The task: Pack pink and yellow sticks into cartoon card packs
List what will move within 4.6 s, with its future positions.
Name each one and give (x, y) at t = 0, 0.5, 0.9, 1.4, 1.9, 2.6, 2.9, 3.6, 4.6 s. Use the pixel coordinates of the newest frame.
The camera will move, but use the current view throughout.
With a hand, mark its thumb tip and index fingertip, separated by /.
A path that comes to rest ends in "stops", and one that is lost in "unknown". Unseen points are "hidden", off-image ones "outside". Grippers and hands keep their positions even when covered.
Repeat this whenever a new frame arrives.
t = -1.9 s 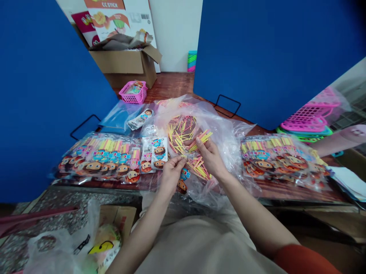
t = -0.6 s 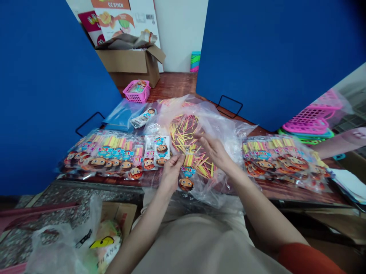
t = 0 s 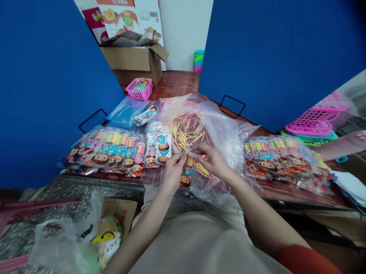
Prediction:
blue cartoon card pack: (187, 171) (189, 168) (189, 168) (186, 171) (97, 140) (109, 149) hidden hidden hidden
blue cartoon card pack: (164, 149) (164, 149) (164, 149) (164, 149) (164, 149) (164, 152) (162, 153) (162, 156) (171, 171)
bunch of pink and yellow sticks: (190, 162) (192, 158) (193, 158) (188, 161) (98, 135) (111, 141) hidden hidden hidden
left hand: (189, 154)/(190, 156) (198, 163)/(196, 161) (198, 162)/(195, 161) (195, 163)/(193, 164) (105, 139)/(95, 137) (115, 139)/(115, 137) (152, 146)/(153, 147) (162, 146)/(161, 148) (170, 158)/(169, 163)
right hand: (190, 156)/(191, 156) (194, 149)/(197, 153) (193, 153)/(195, 154) (194, 156)/(194, 149) (167, 152)/(167, 153) (164, 140)/(163, 134) (162, 138)/(165, 131) (162, 154)/(168, 153) (197, 164)/(190, 152)

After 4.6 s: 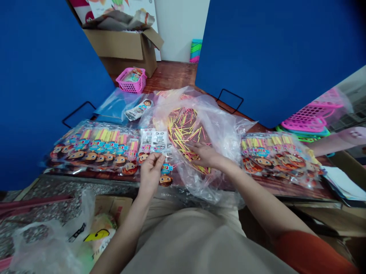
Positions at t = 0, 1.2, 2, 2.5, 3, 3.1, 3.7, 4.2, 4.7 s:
blue cartoon card pack: (166, 170) (170, 170) (172, 171) (170, 171) (173, 171) (173, 171) (181, 175) (183, 175) (183, 172)
bunch of pink and yellow sticks: hidden hidden (201, 142) (193, 150) (202, 136) (199, 139) (207, 132) (200, 137) (195, 140)
left hand: (165, 156)/(164, 161) (170, 154)/(168, 158) (172, 157)/(172, 160) (169, 158)/(169, 160) (172, 158)/(172, 160) (173, 157)/(173, 160) (185, 160)/(184, 162) (188, 161)/(186, 162) (186, 159)/(186, 158)
right hand: (193, 162)/(186, 149) (195, 145)/(200, 149) (196, 145)/(197, 148) (188, 157)/(190, 153) (198, 137)/(196, 140) (197, 139)/(196, 142) (208, 126)/(201, 131) (198, 135)/(189, 142) (192, 140)/(184, 142)

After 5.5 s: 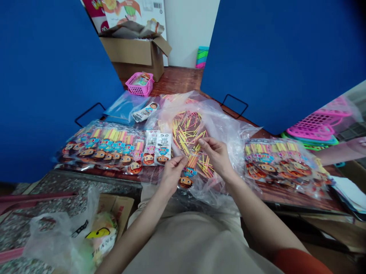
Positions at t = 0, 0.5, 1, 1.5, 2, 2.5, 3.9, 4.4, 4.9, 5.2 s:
blue cartoon card pack: (188, 172) (189, 173) (186, 173) (185, 175) (186, 173) (175, 172) (162, 167) (83, 148) (87, 148) hidden
bunch of pink and yellow sticks: (193, 160) (193, 162) (189, 162) (189, 165) (187, 162) (177, 163) (165, 157) hidden hidden hidden
left hand: (190, 158)/(191, 160) (190, 159)/(191, 163) (186, 158)/(189, 161) (188, 158)/(189, 160) (193, 168)/(190, 167) (185, 168)/(180, 169) (164, 162)/(162, 162) (96, 141)/(88, 134) (96, 139)/(93, 136) (112, 144)/(113, 143)
right hand: (199, 141)/(197, 144) (202, 137)/(206, 141) (195, 152)/(194, 150) (190, 157)/(193, 159) (189, 154)/(192, 151) (178, 162)/(183, 142) (171, 152)/(171, 155) (167, 154)/(168, 154) (162, 143)/(164, 136) (164, 137)/(165, 137)

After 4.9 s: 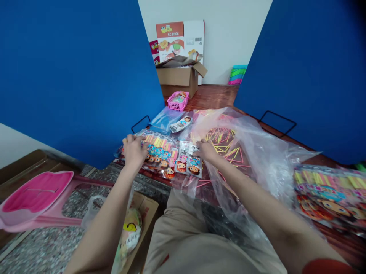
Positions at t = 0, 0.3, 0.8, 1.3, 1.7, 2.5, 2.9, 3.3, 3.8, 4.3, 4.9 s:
blue cartoon card pack: (194, 161) (195, 161) (201, 159) (221, 188) (220, 190) (208, 184) (203, 186) (198, 187) (197, 192) (227, 203) (242, 200)
bunch of pink and yellow sticks: hidden hidden hidden hidden hidden hidden (210, 145) (227, 146) (233, 164) (235, 164) (247, 163)
left hand: (147, 142)/(145, 139) (160, 147)/(159, 146) (192, 151)/(189, 145) (207, 171)/(206, 177) (210, 178)/(210, 181) (210, 179)/(211, 183) (209, 180)/(211, 184) (209, 181)/(211, 185) (209, 183)/(211, 185) (218, 179)/(217, 182) (225, 179)/(223, 183)
right hand: (194, 153)/(196, 146) (196, 147)/(197, 147) (202, 141)/(201, 146) (220, 154)/(217, 161) (225, 135)/(226, 137) (215, 148)/(215, 145) (209, 151)/(210, 148) (220, 151)/(224, 154) (228, 161)/(233, 170) (232, 162)/(234, 167) (244, 157)/(246, 157)

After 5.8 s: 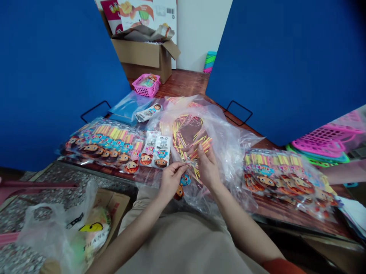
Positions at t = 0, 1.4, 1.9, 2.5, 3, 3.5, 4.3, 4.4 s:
blue cartoon card pack: (183, 183) (182, 177) (183, 175) (183, 173) (183, 170) (182, 169) (180, 171) (179, 171)
bunch of pink and yellow sticks: (201, 148) (186, 165) (187, 163) (187, 161) (186, 159) stops
left hand: (188, 166)/(189, 168) (184, 158)/(187, 161) (190, 169)/(187, 169) (192, 168)/(188, 167) (191, 167)/(186, 165) (188, 165)/(185, 164) (187, 168)/(185, 167) (186, 168)/(184, 165)
right hand: (201, 145)/(193, 150) (192, 152)/(191, 156) (189, 153)/(191, 154) (191, 154)/(192, 154) (185, 161)/(189, 146) stops

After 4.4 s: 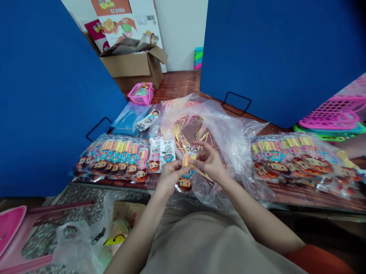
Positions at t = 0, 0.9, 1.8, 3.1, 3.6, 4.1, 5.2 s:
blue cartoon card pack: (187, 172) (186, 174) (188, 178) (190, 179) (189, 180) (190, 180) (184, 176)
bunch of pink and yellow sticks: (189, 160) (190, 163) (193, 169) (193, 171) (193, 172) (193, 173) (186, 166)
left hand: (194, 168)/(191, 166) (194, 170)/(190, 168) (196, 175)/(191, 177) (194, 175)/(193, 175) (193, 175)/(191, 176) (194, 176)/(193, 178) (188, 170)/(188, 172)
right hand: (188, 162)/(191, 145) (195, 154)/(196, 153) (203, 162)/(198, 163) (201, 167)/(204, 171) (202, 169)/(200, 171) (203, 172)/(204, 175) (208, 146)/(204, 148)

